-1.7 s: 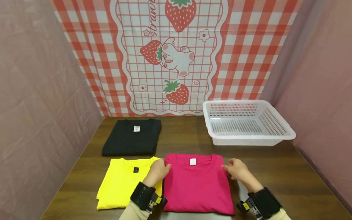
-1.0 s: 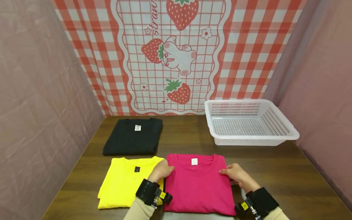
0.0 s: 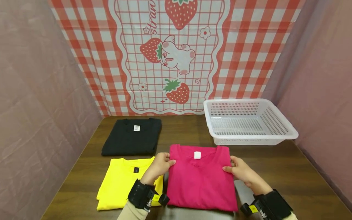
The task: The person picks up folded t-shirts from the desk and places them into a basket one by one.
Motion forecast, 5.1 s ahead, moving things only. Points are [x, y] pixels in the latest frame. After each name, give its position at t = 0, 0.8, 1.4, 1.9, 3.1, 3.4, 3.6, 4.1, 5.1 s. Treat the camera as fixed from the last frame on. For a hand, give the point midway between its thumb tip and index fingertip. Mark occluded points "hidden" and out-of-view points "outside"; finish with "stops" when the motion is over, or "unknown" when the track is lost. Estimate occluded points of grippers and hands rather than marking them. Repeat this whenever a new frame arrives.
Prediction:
pink folded t-shirt: [201, 177] [224, 128] [242, 107] [246, 113] [239, 125] stops
left hand: [178, 161] [199, 113] [220, 98] [225, 109] [227, 122] [228, 125] [230, 131] [230, 135] [217, 120]
right hand: [226, 165] [250, 119] [269, 98] [271, 105] [259, 121] unknown

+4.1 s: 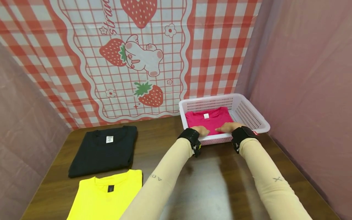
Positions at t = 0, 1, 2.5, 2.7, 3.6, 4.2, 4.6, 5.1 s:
yellow folded t-shirt: [104, 200] [104, 200] [106, 198] [107, 198] [107, 198] [146, 183] [176, 186] [178, 188]
left hand: [211, 132] [190, 123] [83, 186] [84, 187] [83, 183] [118, 169] [148, 171] [152, 175]

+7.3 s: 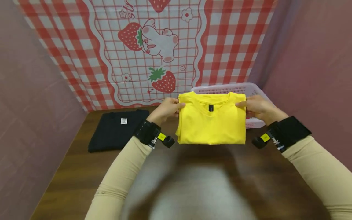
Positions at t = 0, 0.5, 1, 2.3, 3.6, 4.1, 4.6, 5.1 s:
yellow folded t-shirt: [212, 119] [227, 93] [232, 98] [225, 111] [220, 111] stops
left hand: [188, 104] [205, 81] [212, 91] [212, 106] [218, 113] [209, 105] [178, 126] [135, 123]
right hand: [237, 103] [253, 76] [256, 81] [241, 103] [234, 108] [218, 105] [185, 129] [152, 128]

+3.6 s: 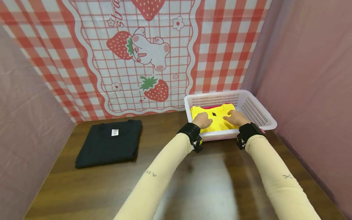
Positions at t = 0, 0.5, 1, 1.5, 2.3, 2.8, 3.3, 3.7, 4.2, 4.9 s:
black folded t-shirt: [111, 143] [111, 143] [111, 143] [111, 143] [111, 143] [110, 142] [115, 142] [114, 142] [133, 145] [174, 171]
left hand: [213, 121] [202, 114] [171, 137] [125, 134] [90, 140] unknown
right hand: [228, 116] [212, 114] [178, 139] [143, 139] [142, 135] [138, 140] [135, 139] [137, 137] [161, 139] [204, 164]

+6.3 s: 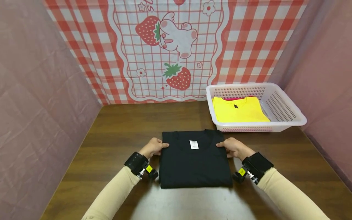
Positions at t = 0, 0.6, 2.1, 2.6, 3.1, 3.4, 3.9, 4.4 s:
black folded t-shirt: [195, 159] [197, 163] [245, 90] [255, 97] [248, 102] [243, 106] [243, 109] [243, 109]
left hand: [169, 146] [171, 146] [217, 79] [227, 89] [224, 97] [223, 100] [231, 109] unknown
right hand: [219, 146] [221, 149] [277, 72] unknown

